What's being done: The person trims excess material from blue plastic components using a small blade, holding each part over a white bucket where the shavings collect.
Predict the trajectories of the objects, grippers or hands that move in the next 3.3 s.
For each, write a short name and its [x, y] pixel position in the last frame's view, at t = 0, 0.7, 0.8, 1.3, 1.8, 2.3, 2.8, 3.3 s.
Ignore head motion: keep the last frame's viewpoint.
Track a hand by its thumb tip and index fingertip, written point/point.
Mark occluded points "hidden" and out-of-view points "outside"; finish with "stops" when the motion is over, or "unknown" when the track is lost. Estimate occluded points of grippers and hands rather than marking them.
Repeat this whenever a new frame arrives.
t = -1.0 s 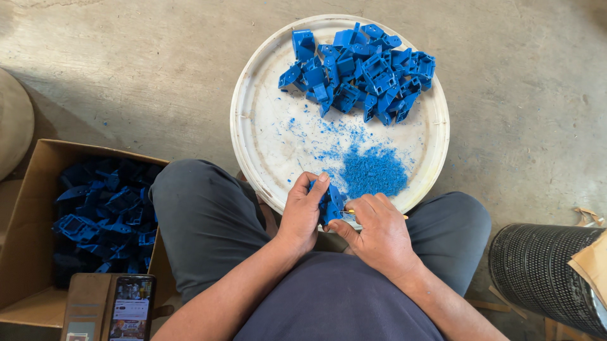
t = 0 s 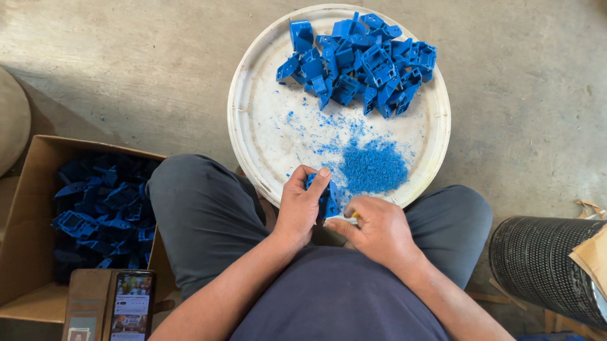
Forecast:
blue plastic component: [326, 200] [329, 199] [328, 199] [330, 200] [327, 195] [331, 200] [333, 207] [334, 209]
small yellow-handled blade: [356, 216] [351, 211] [352, 210] [350, 214] [355, 214] [360, 198] [355, 201] [354, 205]
left hand: [324, 171]/[323, 179] [313, 165]/[321, 187] [312, 165]/[321, 186] [314, 167]/[324, 185] [311, 168]/[320, 181] [332, 180]/[320, 182] [326, 182]/[327, 183] [329, 185]/[326, 186]
right hand: [329, 227]/[350, 219] [327, 226]/[349, 210] [327, 224]/[348, 209] [327, 225]/[351, 215] [329, 223]/[354, 223] [346, 202]/[352, 208] [328, 237]/[348, 201] [325, 236]/[357, 213]

